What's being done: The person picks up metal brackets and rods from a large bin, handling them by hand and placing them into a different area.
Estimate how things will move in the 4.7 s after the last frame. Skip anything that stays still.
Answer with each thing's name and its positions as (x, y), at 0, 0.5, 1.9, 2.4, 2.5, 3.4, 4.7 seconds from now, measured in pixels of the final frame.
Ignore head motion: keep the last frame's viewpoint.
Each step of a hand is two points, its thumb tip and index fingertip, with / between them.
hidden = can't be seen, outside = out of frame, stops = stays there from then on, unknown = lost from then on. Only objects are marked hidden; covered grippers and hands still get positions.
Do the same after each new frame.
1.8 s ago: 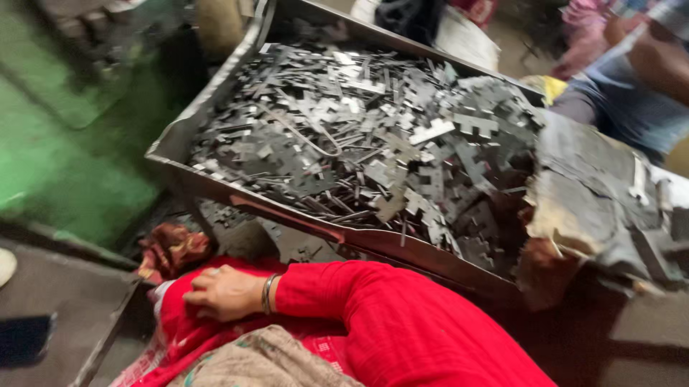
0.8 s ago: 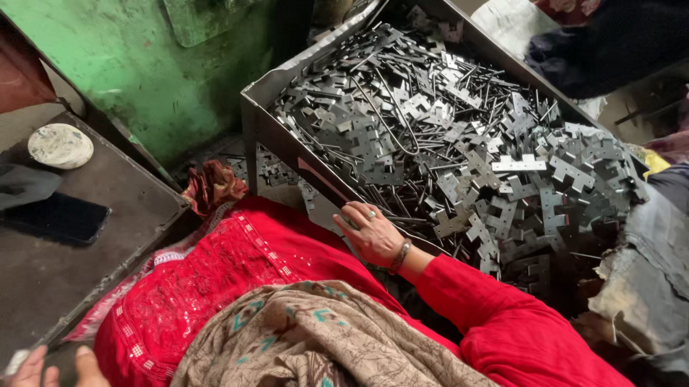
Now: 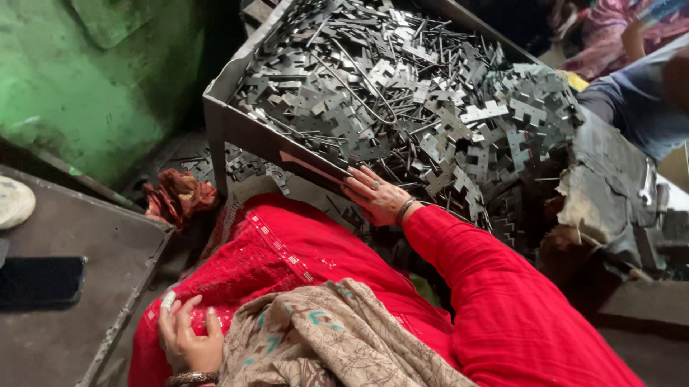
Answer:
thin metal rod: hidden hidden hidden hidden hidden (438, 166) (458, 166)
left hand: (210, 310)/(198, 299) (225, 279)/(213, 272) (378, 243)/(378, 235) (375, 216)/(375, 203) (375, 196)/(375, 181) (377, 149)/(388, 139) (392, 162)/(373, 153)
right hand: (362, 210)/(342, 189) (360, 214)/(349, 198) (412, 182)/(409, 175) (416, 189)/(419, 175) (425, 183)/(428, 169) (451, 181)/(446, 167) (466, 171)/(467, 163)

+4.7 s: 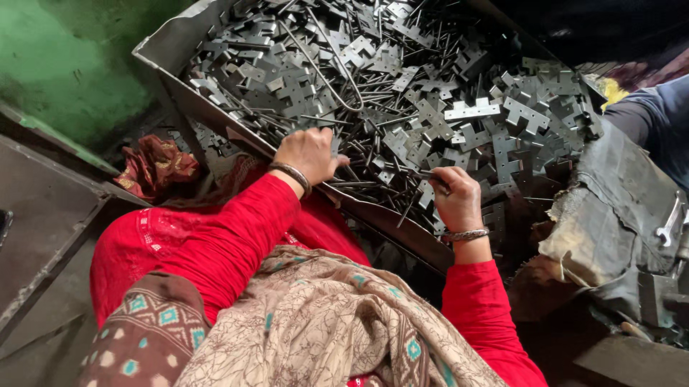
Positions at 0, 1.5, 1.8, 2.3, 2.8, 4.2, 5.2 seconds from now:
notched metal hinge bracket: (332, 145) (379, 163) (593, 175) (615, 203) (640, 234) hidden hidden
notched metal hinge bracket: hidden hidden hidden hidden hidden (358, 114) (393, 148)
thin metal rod: hidden hidden hidden hidden (392, 125) (397, 153) hidden
left hand: (342, 158)/(321, 145) (378, 174)/(373, 158) (307, 146)/(300, 116) (293, 137)/(301, 111) (318, 135)/(336, 112) (349, 119)/(351, 115) (389, 158)/(378, 138)
right hand: (431, 180)/(434, 171) (392, 188)/(392, 157) (586, 192)/(600, 173) (617, 219)/(628, 219) (381, 154)/(393, 128) (405, 159)/(411, 153) (402, 171)/(404, 144)

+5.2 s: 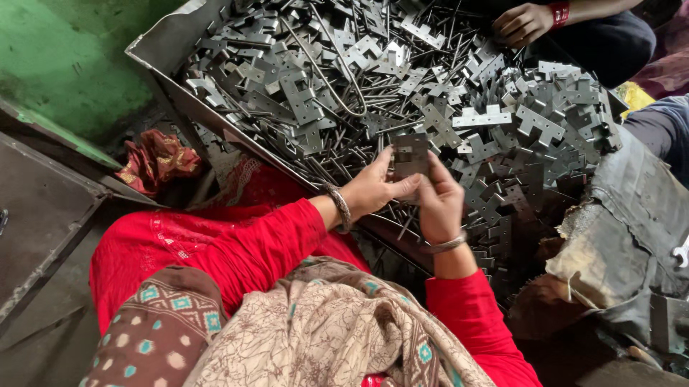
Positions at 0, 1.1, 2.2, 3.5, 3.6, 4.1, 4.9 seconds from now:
notched metal hinge bracket: (409, 157) (643, 264) (643, 264) hidden hidden hidden hidden
notched metal hinge bracket: hidden hidden (509, 173) (569, 197) (632, 216) (627, 237) (618, 235)
notched metal hinge bracket: hidden hidden hidden hidden hidden (308, 110) (383, 180)
left hand: (405, 167)/(395, 147) (297, 77)/(312, 82) (361, 129)/(357, 128) (305, 166)/(309, 162) (314, 162)/(309, 159) (268, 62)/(298, 75) (371, 180)/(373, 176)
right hand: (417, 180)/(420, 154) (404, 144)/(410, 125) (498, 190)/(511, 179) (560, 218)/(577, 197) (613, 233)/(646, 216) (572, 212)/(586, 202) (504, 183)/(507, 179)

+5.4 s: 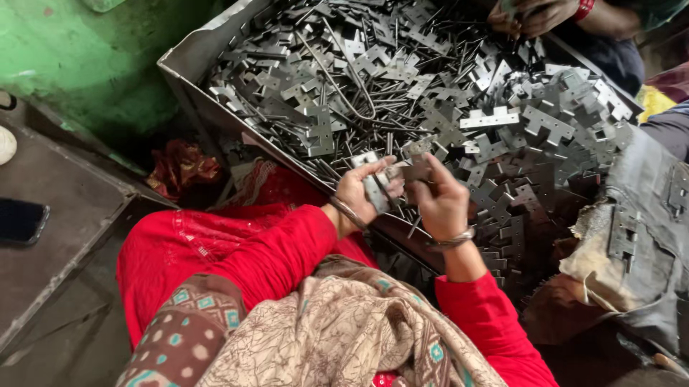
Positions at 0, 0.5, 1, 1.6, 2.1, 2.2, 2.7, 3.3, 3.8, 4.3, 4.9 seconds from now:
notched metal hinge bracket: (376, 185) (505, 184) (656, 249) (629, 245) (629, 245) (629, 245) (629, 245) hidden hidden hidden hidden
notched metal hinge bracket: hidden hidden hidden (321, 141) (336, 127) (333, 133) (317, 120) (404, 181) (662, 247) (661, 246) (670, 264)
notched metal hinge bracket: hidden hidden hidden hidden (477, 220) (472, 223) (497, 208) (407, 181) hidden hidden hidden
left hand: (375, 159)/(389, 158) (361, 160)/(356, 126) (330, 164)/(320, 119) (315, 136)/(317, 139) (337, 123)/(340, 109) (346, 139)/(352, 129) (332, 124)/(336, 125) (421, 181)/(413, 179) (269, 131)/(267, 126) (262, 128)/(260, 127) (264, 128)/(265, 129)
right hand: (415, 182)/(422, 154) (516, 204)/(525, 181) (655, 249)/(661, 238) (484, 218)/(488, 196) (490, 217)/(499, 192) (484, 220)/(484, 199) (503, 211)/(508, 197) (410, 209)/(417, 180) (645, 256)/(679, 241) (641, 241)/(665, 240) (583, 216)/(604, 217)

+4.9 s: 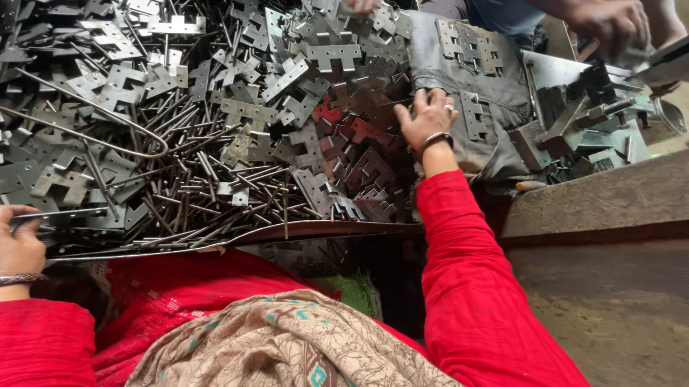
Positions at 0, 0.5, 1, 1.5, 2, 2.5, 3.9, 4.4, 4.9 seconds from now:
notched metal hinge bracket: (62, 215) (1, 210) outside (107, 220) outside (124, 257) (414, 137) stops
notched metal hinge bracket: hidden hidden hidden hidden hidden hidden (79, 202) outside (129, 231)
notched metal hinge bracket: hidden hidden hidden hidden hidden hidden hidden (306, 167) (323, 152)
left hand: (35, 220)/(37, 220) (18, 211)/(15, 204) (57, 181)/(55, 173) (171, 203)/(152, 200) (110, 182)/(108, 181) (156, 197)/(198, 185) (119, 194)/(113, 199) (1, 204)/outside (141, 226)/(134, 226)
right hand: (401, 111)/(416, 102) (421, 141)/(417, 131) (293, 152)/(311, 119) (288, 161)/(305, 122) (285, 157)/(288, 130) (232, 215)/(204, 224) (300, 184)/(306, 157) (306, 169)/(303, 157) (322, 128)/(324, 121)

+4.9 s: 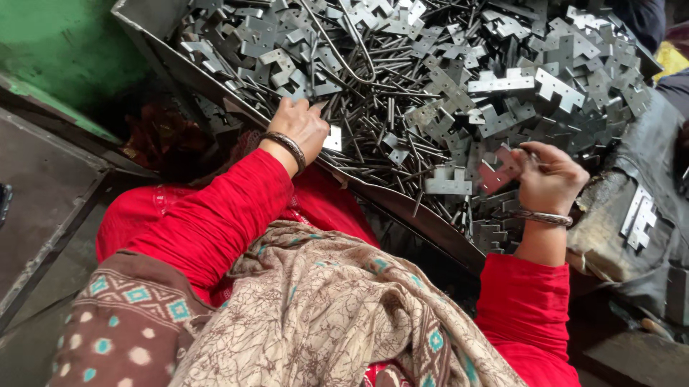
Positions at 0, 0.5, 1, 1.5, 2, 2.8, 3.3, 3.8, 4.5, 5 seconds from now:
notched metal hinge bracket: (326, 135) (338, 115) (276, 94) (348, 138) (670, 178) (646, 217) (646, 217) (646, 217) hidden hidden
notched metal hinge bracket: (502, 170) (494, 167) (460, 163) hidden hidden hidden hidden hidden hidden hidden
notched metal hinge bracket: hidden hidden hidden hidden hidden (303, 61) (352, 138) (308, 112) (376, 169) (441, 168)
notched metal hinge bracket: hidden hidden hidden hidden hidden (453, 192) (432, 194) (460, 173) (410, 146) hidden
left hand: (317, 136)/(312, 133) (316, 114)/(319, 111) (268, 68)/(283, 73) (359, 117)/(379, 128) (277, 113)/(276, 102) (299, 40)/(308, 14) (348, 143)/(345, 136) (320, 90)/(327, 93) (364, 131)/(392, 136) (352, 143)/(342, 129)
right hand: (519, 149)/(527, 144) (526, 166)/(532, 157) (467, 171)/(467, 143) (369, 172)/(364, 138) (637, 197)/(680, 172) (471, 189)/(474, 162) (441, 205)/(426, 182) (463, 181)/(465, 157) (427, 170)/(431, 147) (456, 180)/(450, 147)

